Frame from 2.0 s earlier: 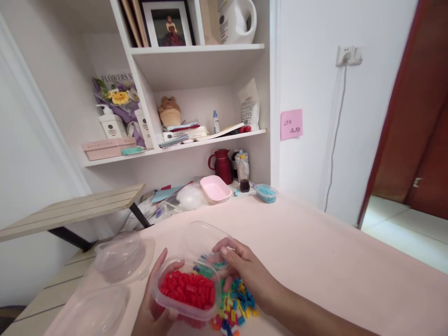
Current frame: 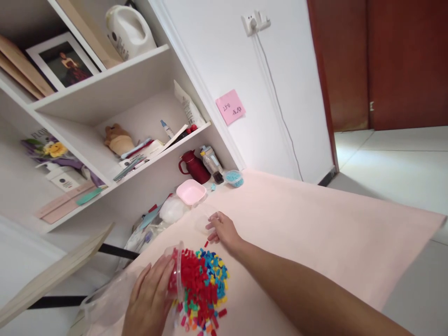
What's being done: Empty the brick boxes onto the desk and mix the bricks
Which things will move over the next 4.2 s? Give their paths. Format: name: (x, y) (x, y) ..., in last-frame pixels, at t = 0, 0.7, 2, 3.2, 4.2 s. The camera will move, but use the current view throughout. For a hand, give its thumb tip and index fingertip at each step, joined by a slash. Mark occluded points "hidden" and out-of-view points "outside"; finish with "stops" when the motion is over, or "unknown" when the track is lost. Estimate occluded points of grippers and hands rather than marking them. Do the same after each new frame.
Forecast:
clear plastic box (red bricks): (168, 275) (150, 263) (152, 294) (155, 291) (163, 292)
clear plastic lid: (204, 224) (194, 225) (153, 287) (155, 283) (162, 286)
bunch of red bricks: (190, 275) (204, 291) stops
left hand: (167, 288)/(174, 267) (149, 271)/(131, 259) (136, 314)/(144, 276) (137, 309)/(140, 277) (136, 318)/(139, 277)
right hand: (210, 221)/(210, 221) (202, 221)/(199, 224) (173, 293)/(161, 279) (170, 311)/(158, 281) (184, 289)/(157, 288)

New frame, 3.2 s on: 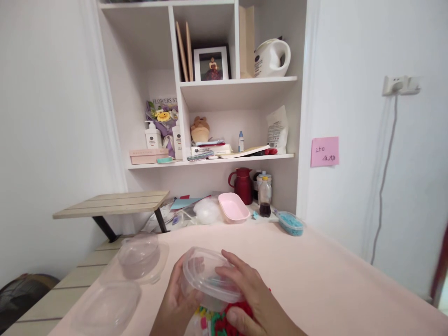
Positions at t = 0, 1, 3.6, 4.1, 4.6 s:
clear plastic box (light blue bricks): (290, 225) (290, 225) (290, 220) (290, 217) (231, 244)
clear plastic lid: (290, 220) (290, 220) (291, 216) (291, 214) (231, 236)
bunch of light blue bricks: (290, 225) (290, 225) (290, 219) (290, 216) (230, 242)
left hand: (200, 286)/(193, 253) (199, 295)/(186, 251) unknown
right hand: (226, 317)/(217, 273) (239, 303)/(215, 280) (290, 228)/(310, 215) (289, 219)/(294, 216) (234, 255)/(235, 234)

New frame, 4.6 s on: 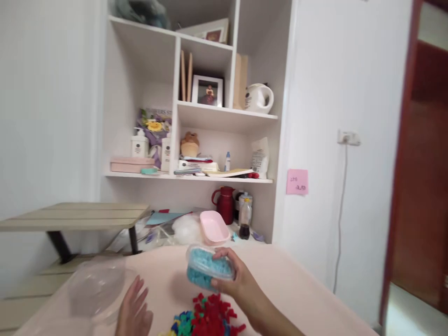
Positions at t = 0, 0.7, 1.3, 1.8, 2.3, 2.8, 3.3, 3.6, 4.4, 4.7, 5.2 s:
clear plastic box (light blue bricks): (209, 271) outside outside (179, 329) outside outside outside (184, 329) (221, 327) outside (280, 330)
clear plastic lid: (211, 262) (160, 334) (184, 324) (181, 318) (187, 333) outside (225, 296) (250, 278) (256, 273) hidden hidden
bunch of light blue bricks: (209, 269) outside outside (166, 329) outside outside outside (165, 323) (190, 321) outside outside
left hand: (141, 301)/(133, 277) outside/(151, 287) outside/(155, 288) outside/(149, 285) outside/(161, 297) outside/(167, 301) outside/(159, 291) (169, 330)/(152, 284) (184, 334)/(198, 283) (182, 330)/(224, 305) (217, 311)/(251, 318)
right hand: (213, 286)/(216, 261) outside/(173, 330) outside/(182, 327) outside/(180, 321) outside/(184, 301) outside/(175, 323) (227, 277)/(218, 272) (259, 263)/(257, 262) (260, 262)/(256, 260) unknown

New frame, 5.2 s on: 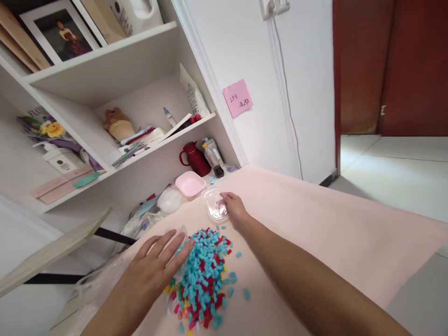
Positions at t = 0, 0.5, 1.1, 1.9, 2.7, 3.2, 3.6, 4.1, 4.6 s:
clear plastic box (light blue bricks): (174, 257) (150, 245) (178, 259) (160, 270) (174, 286) (180, 266) (179, 300) outside outside
clear plastic lid: hidden hidden (181, 216) (163, 262) (173, 273) (180, 252) (179, 282) outside outside
left hand: (167, 258)/(195, 246) (142, 261)/(151, 233) (165, 277)/(140, 248) (127, 303)/(119, 274) (121, 332)/(139, 285) (148, 298)/(114, 298) outside/(127, 313) outside outside

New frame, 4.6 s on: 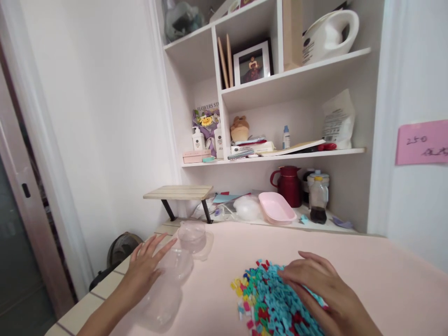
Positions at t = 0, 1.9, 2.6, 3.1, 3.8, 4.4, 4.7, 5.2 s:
clear plastic box (light blue bricks): (173, 263) (177, 255) stops
bunch of red bricks: (280, 308) (280, 308) (280, 308) (289, 322) (277, 293) (277, 303) (273, 304) (267, 305)
bunch of light blue bricks: (283, 299) (283, 299) (283, 299) (289, 305) (288, 313) (288, 305) (289, 303) (286, 307)
pile of multicolored bricks: (270, 301) (270, 301) (270, 301) (278, 304) (284, 307) (285, 305) (284, 302) (278, 305)
left hand: (152, 264)/(174, 244) outside/(281, 290) (279, 316)/(266, 272) outside/(272, 287) (265, 291)/(258, 257) (239, 261)/(239, 250) (250, 285)/(243, 259) outside/(253, 269)
right hand: (294, 290)/(281, 279) (351, 253)/(340, 259) outside/(330, 280) outside/(300, 273) (279, 283)/(269, 269) (310, 266)/(295, 263) (296, 260)/(288, 260) (257, 248)/(263, 264)

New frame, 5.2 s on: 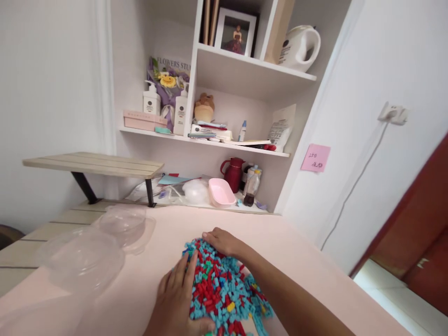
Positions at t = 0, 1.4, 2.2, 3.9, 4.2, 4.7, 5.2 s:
bunch of red bricks: (206, 291) (215, 285) (215, 312) (223, 281) (232, 293) (218, 280) (209, 280)
bunch of light blue bricks: (221, 285) (222, 300) (219, 304) (225, 284) (229, 293) (224, 279) (214, 277)
pile of multicolored bricks: (216, 287) (218, 284) (214, 298) (222, 277) (227, 288) (221, 275) (212, 275)
left hand: (204, 320)/(195, 256) (208, 302)/(207, 260) (191, 255)/(192, 234) (202, 249)/(202, 239) (215, 253)/(214, 237) (198, 249)/(199, 238) (182, 246)/(186, 240)
right hand: (203, 234)/(205, 248) (223, 304)/(216, 267) (230, 287)/(218, 279) (237, 240)/(229, 233) (235, 221)/(218, 221) (215, 225)/(211, 228) (192, 232)/(190, 235)

